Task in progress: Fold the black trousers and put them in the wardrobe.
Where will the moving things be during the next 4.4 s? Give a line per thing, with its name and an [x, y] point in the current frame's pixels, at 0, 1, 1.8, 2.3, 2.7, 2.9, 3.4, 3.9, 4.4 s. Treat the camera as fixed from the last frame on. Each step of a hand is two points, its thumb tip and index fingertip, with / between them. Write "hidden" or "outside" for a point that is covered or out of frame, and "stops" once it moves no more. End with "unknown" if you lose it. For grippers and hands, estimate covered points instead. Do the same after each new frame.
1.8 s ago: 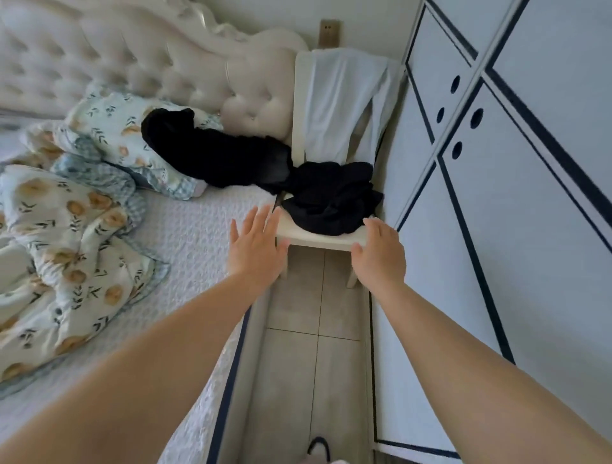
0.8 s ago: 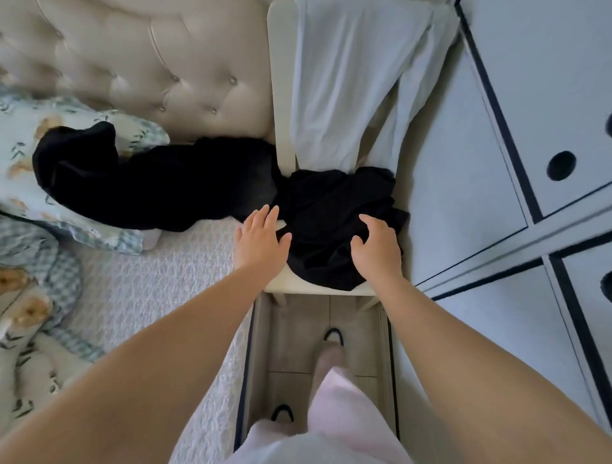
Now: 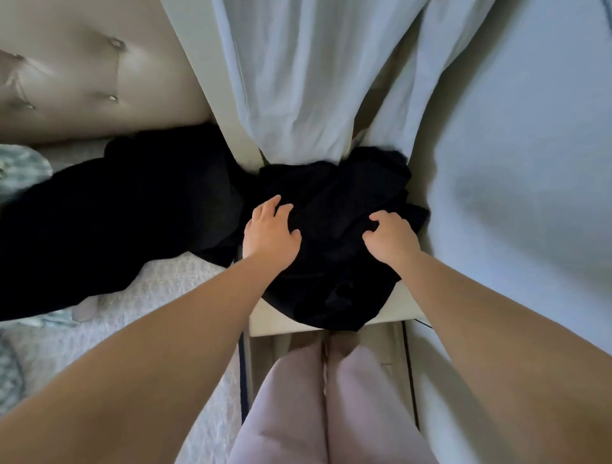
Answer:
black drawstring trousers: [332, 239] [333, 242] [326, 242] [326, 246] [325, 240] [323, 232] [326, 238] [320, 240] [322, 264]
left hand: [295, 225]/[286, 197] [319, 184]/[310, 199] [292, 255]/[286, 246] [285, 253]/[277, 235] [343, 271]/[332, 246] [363, 280]/[353, 236] [327, 228]/[328, 231] [325, 180]/[307, 168] [371, 256]/[360, 220]
right hand: [369, 227]/[373, 208] [359, 204]/[360, 201] [340, 228]/[341, 236] [368, 267]/[372, 261] [375, 265]/[381, 268] [367, 249]/[366, 251] [358, 233]/[356, 230] [344, 225]/[334, 219] [335, 291]/[333, 295]

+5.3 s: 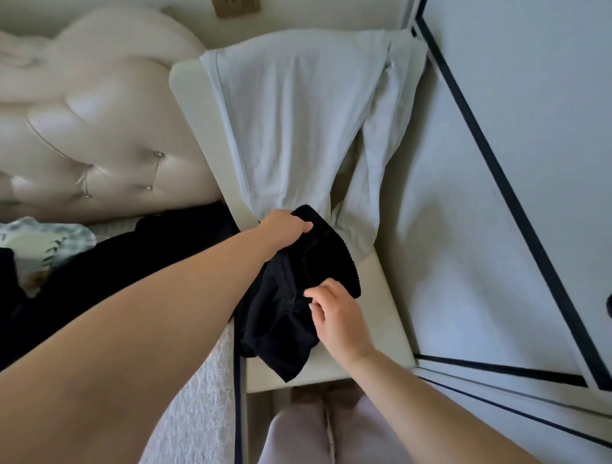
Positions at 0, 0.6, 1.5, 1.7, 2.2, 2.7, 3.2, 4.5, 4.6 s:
black drawstring trousers: [292, 287] [284, 288] [286, 290] [286, 290] [290, 286] [286, 288] [273, 269] [361, 139] [356, 142]
left hand: [311, 222]/[296, 224] [293, 218]/[291, 224] [287, 225]/[286, 232] [284, 224]/[283, 229] [267, 214]/[268, 214] [265, 222]/[269, 215] [221, 195]/[231, 188] [154, 17]/outside outside
right hand: [314, 306]/[307, 298] [309, 265]/[313, 261] [303, 270]/[308, 284] [308, 268]/[314, 273] [327, 368]/[316, 354] [311, 290]/[312, 270] [324, 305]/[316, 293] outside outside

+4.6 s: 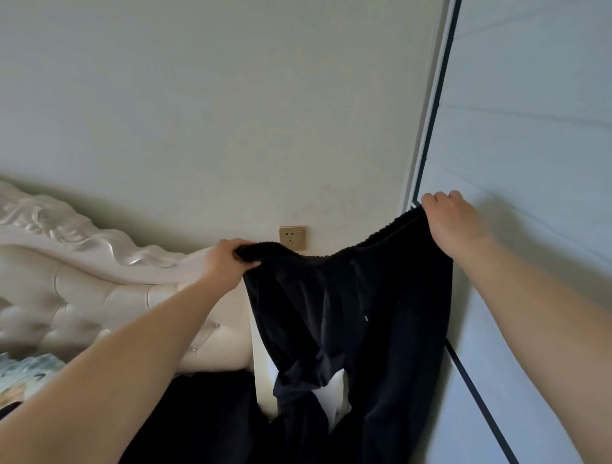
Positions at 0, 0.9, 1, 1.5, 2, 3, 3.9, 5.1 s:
black drawstring trousers: [363, 349] [324, 272] [320, 279] [312, 293] [319, 271] [328, 271] [299, 283] [265, 209]
left hand: [261, 262]/[256, 246] [218, 159]/[213, 157] [221, 173]/[225, 169] [205, 190]/[223, 210] [191, 149]/[191, 156] [307, 142]/[315, 144] [268, 152]/[274, 153] [189, 67]/[204, 86]
right hand: [447, 214]/[432, 203] [466, 120]/[452, 111] [455, 134]/[447, 122] [432, 158]/[421, 155] [457, 121]/[446, 115] [327, 123]/[321, 120] [334, 204]/[331, 201] [284, 10]/[288, 19]

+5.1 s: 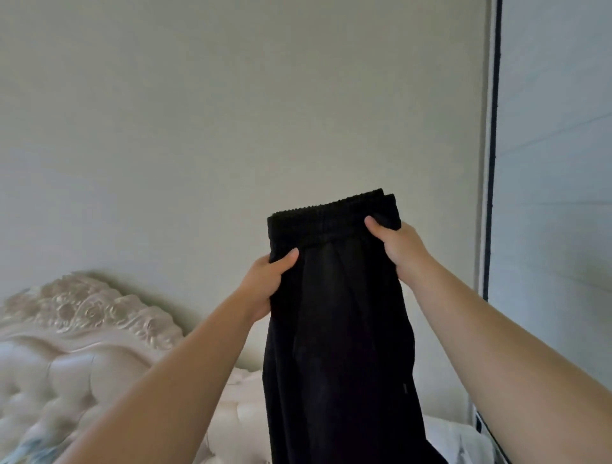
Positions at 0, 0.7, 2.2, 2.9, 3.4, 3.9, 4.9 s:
black drawstring trousers: [339, 349] outside outside outside outside outside outside
left hand: [299, 251]/[304, 258] outside outside outside outside outside outside
right hand: [362, 218]/[364, 220] [158, 417]/[165, 414] outside outside outside outside outside

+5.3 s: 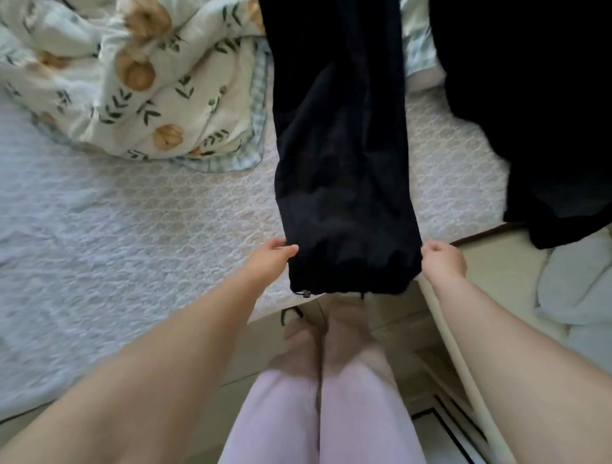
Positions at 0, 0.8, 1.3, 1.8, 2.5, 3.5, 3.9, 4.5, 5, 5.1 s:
black drawstring trousers: [339, 105] [341, 130] [343, 126] [334, 150] [338, 136] outside outside [310, 31] [312, 60] [312, 55]
left hand: [297, 246]/[297, 244] [300, 233]/[302, 236] [319, 245]/[321, 243] [290, 281]/[299, 279] [276, 258]/[284, 257] unknown
right hand: [423, 248]/[418, 247] [405, 245]/[407, 247] [394, 261]/[394, 252] [379, 278]/[378, 274] [389, 265]/[387, 262] unknown

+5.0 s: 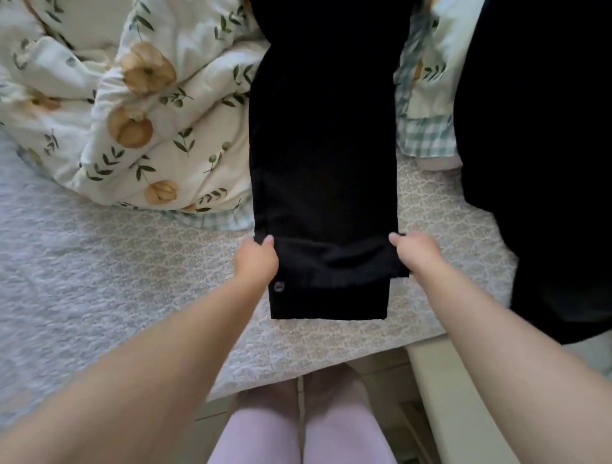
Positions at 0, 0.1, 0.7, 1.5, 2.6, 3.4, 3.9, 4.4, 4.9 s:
black drawstring trousers: [325, 129] [326, 124] [326, 169] [324, 172] [326, 185] [326, 187] [327, 195] [327, 190] [332, 192]
left hand: [266, 236]/[259, 244] [256, 172]/[253, 185] [285, 287]/[279, 284] [278, 307]/[275, 307] [296, 325]/[290, 290] [272, 289]/[278, 278] [273, 342]/[272, 325] [287, 320]/[285, 323] [262, 263]/[267, 278]
right hand: [392, 233]/[398, 243] [410, 170]/[410, 184] [382, 289]/[386, 296] [368, 320]/[381, 314] [358, 328]/[378, 287] [391, 302]/[382, 291] [392, 350]/[386, 326] [391, 318]/[397, 319] [397, 278]/[394, 287]

